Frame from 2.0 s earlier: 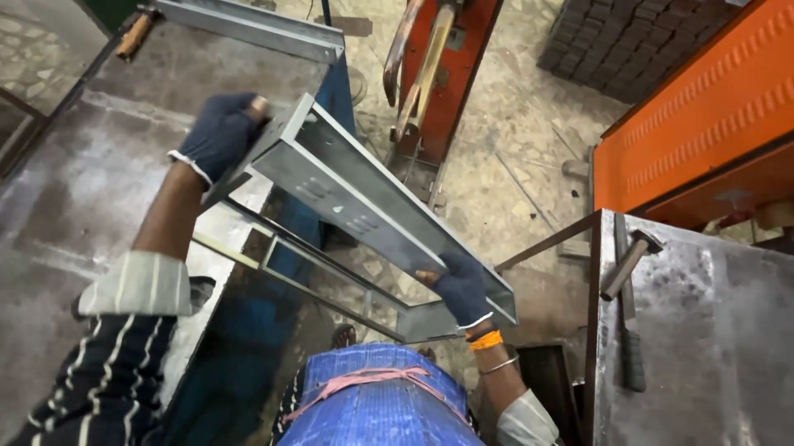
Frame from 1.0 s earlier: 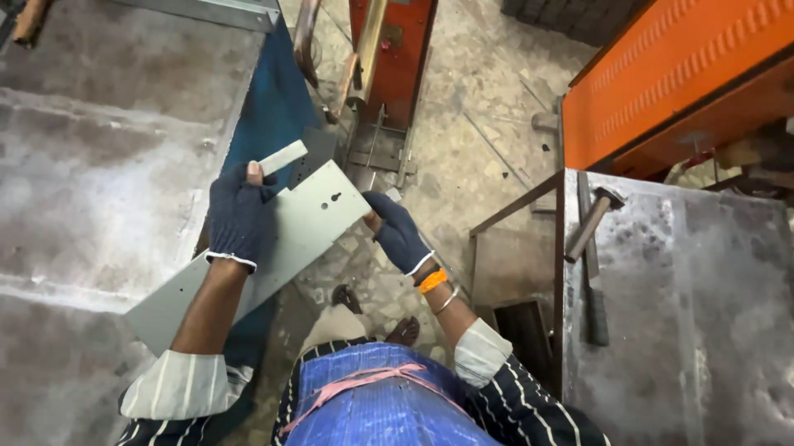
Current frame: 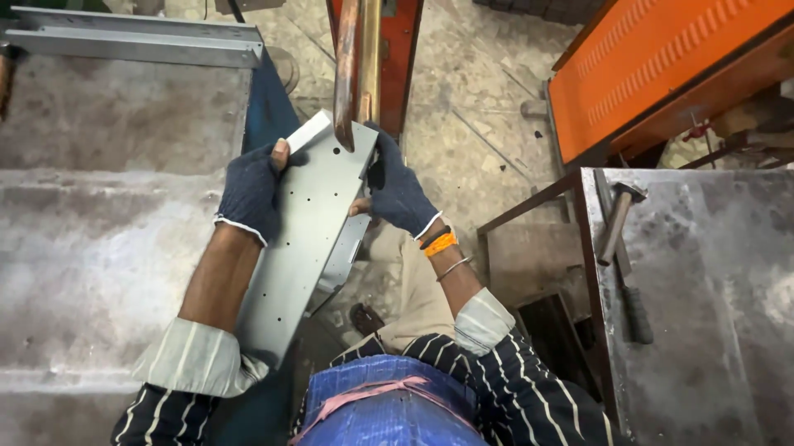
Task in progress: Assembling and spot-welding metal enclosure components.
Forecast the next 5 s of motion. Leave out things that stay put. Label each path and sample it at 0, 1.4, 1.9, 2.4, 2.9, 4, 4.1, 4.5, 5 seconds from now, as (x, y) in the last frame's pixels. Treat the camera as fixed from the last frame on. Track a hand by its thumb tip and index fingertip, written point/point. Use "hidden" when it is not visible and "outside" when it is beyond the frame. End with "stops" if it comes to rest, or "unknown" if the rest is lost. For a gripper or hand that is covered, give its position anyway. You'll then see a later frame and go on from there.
small flat metal strip: (309, 131) (375, 184) (384, 144) (382, 141) hidden (377, 153) stops
left hand: (285, 140)/(301, 156) (317, 189)/(296, 154) (326, 189)/(309, 145) (325, 187)/(308, 147) (328, 185)/(312, 145) (317, 193)/(307, 150) (316, 193)/(306, 151) (318, 197)/(306, 154) (321, 199)/(308, 158)
right hand: (345, 212)/(373, 124) (389, 198)/(382, 187) (405, 160)/(401, 142) (400, 156)/(386, 131) (381, 135)/(372, 129) (370, 150)/(362, 140) (371, 151)/(364, 141) (373, 156)/(366, 145) (374, 155)/(366, 147)

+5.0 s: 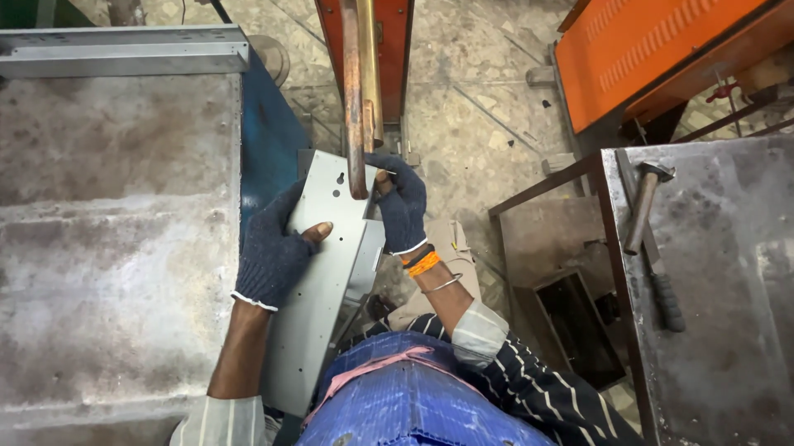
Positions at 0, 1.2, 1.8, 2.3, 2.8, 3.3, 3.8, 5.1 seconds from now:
grey sheet-metal enclosure frame: (318, 279) (318, 274) (319, 272) (312, 270) (312, 266) (314, 262) (289, 235) (282, 280)
left hand: (328, 225)/(309, 182) (329, 221)/(314, 179) (327, 222)/(316, 177) (324, 219)/(312, 176) (322, 215)/(309, 176) (321, 197)/(317, 165) (325, 171)/(296, 140) (310, 197)/(302, 205)
right hand: (377, 172)/(368, 162) (350, 210)/(375, 159) (347, 215)/(381, 171) (344, 212)/(375, 168) (344, 213)/(374, 166) (365, 207)/(382, 157) (380, 236)/(386, 178) (399, 238)/(391, 214)

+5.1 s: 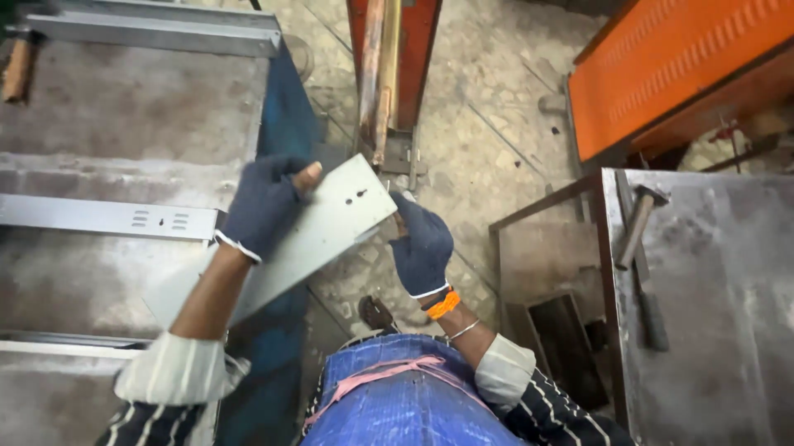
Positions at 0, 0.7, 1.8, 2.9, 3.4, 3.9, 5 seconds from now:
grey sheet-metal enclosure frame: (283, 245) (437, 319) (494, 300) (491, 322) (506, 320) (516, 316) outside
hammer with dark handle: (636, 225) (636, 225) (589, 291) (535, 302) (644, 223) stops
small flat metal strip: hidden hidden hidden hidden hidden (490, 241) (614, 234)
left hand: (319, 167)/(311, 178) (431, 247)/(435, 233) (467, 223)/(457, 216) (462, 241)/(459, 227) (481, 237)/(477, 224) (514, 237)/(509, 230) (656, 247)/(667, 226)
right hand: (401, 220)/(396, 196) (469, 251)/(467, 226) (604, 259)/(590, 262) (543, 271)/(537, 264) (630, 226)/(662, 209) (601, 271)/(620, 244) (699, 413)/(757, 427)

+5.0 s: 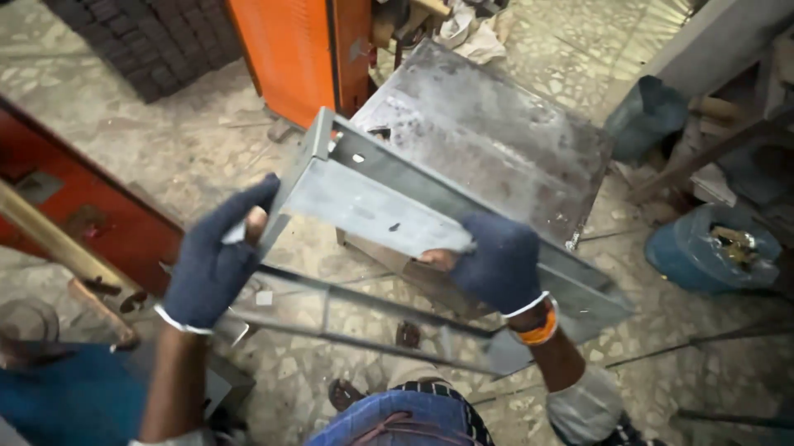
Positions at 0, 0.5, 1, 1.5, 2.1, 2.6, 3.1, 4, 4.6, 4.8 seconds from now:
grey sheet-metal enclosure frame: (416, 254) (543, 86) (546, 18) (559, 15) (313, 160) stops
grey sheet-metal enclosure frame: outside outside outside outside outside outside outside outside (227, 411) (225, 404)
small flat metal strip: (236, 233) (340, 176) (361, 150) (389, 147) (307, 247) outside hidden hidden hidden (259, 388)
left hand: (262, 213)/(269, 187) (353, 157)/(368, 158) (371, 130)/(382, 138) (399, 127)/(406, 138) (311, 228)/(320, 233) outside outside (227, 385)/(215, 396) (264, 358)/(268, 360) (260, 359)/(267, 352)
right hand: (418, 260)/(455, 227) (469, 86)/(499, 69) (476, 27)/(493, 10) (499, 8)/outside (327, 193)/(307, 169) (226, 393)/(215, 379) outside/(175, 445) (233, 356)/(228, 348) (247, 330)/(222, 333) (236, 335)/(216, 344)

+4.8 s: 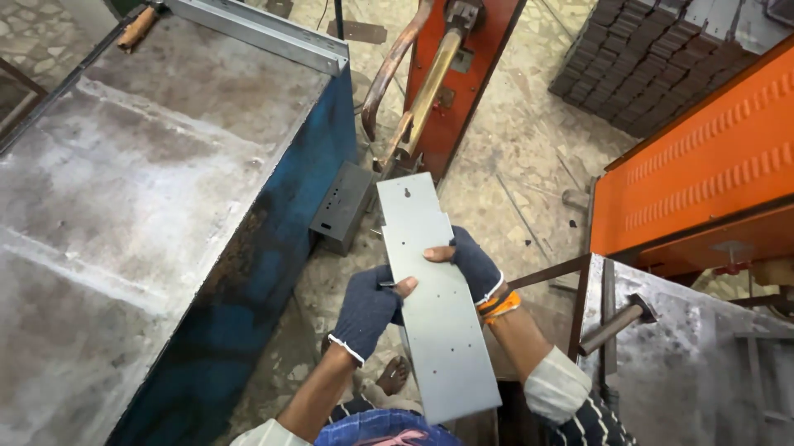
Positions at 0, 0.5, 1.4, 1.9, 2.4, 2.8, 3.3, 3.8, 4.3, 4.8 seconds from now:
grey sheet-metal enclosure frame: (434, 297) (397, 218) (326, 121) (332, 102) (340, 106) (332, 102) (333, 109) (354, 130) (366, 147) (357, 147)
small flat metal strip: (387, 285) (367, 244) hidden hidden (357, 113) (361, 110) (366, 112) (361, 120) (364, 125) (360, 129)
left hand: (413, 279)/(415, 281) (386, 237)/(389, 243) (327, 133)/(332, 83) (354, 110)/(362, 99) (376, 119)/(383, 107) (374, 109)/(376, 86) (378, 114)/(383, 83) (369, 118)/(380, 107) (372, 122)/(379, 113) (370, 125)/(380, 120)
right hand: (428, 254)/(413, 237) (417, 188)/(407, 182) (365, 191)/(392, 123) (370, 191)/(393, 122) (369, 190)/(394, 122) (371, 189)/(393, 121) (365, 176)/(397, 116) (372, 179)/(394, 116) (375, 184)/(396, 124) (372, 187)/(392, 124)

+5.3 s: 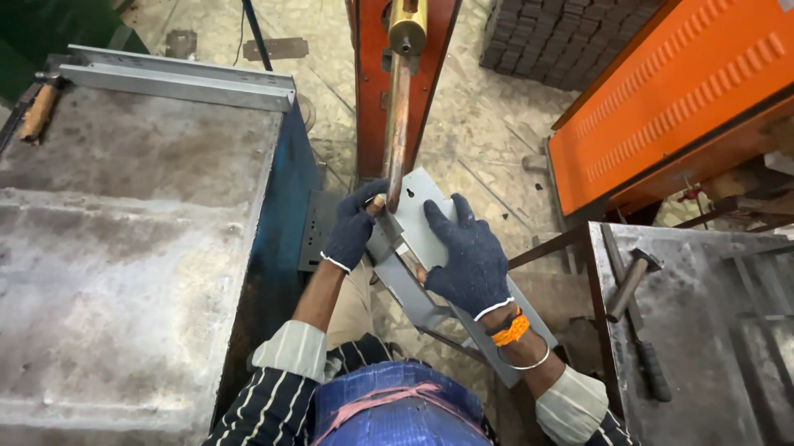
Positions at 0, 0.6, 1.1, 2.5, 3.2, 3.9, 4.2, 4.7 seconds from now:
grey sheet-metal enclosure frame: (449, 279) (447, 273) (443, 271) (449, 268) (448, 258) (472, 250) (482, 234) (483, 249)
left hand: (383, 198)/(388, 187) (385, 195)/(391, 185) (383, 194)/(390, 183) (405, 224)/(389, 186) (406, 205)/(387, 173) (421, 231)/(384, 190) (427, 238)/(386, 206) (429, 246)/(397, 210)
right hand: (420, 270)/(427, 205) (419, 270)/(427, 202) (418, 270)/(426, 202) (421, 268)/(431, 200) (417, 259)/(424, 190) (444, 262)/(433, 195) (454, 257)/(437, 196) (455, 272)/(444, 206)

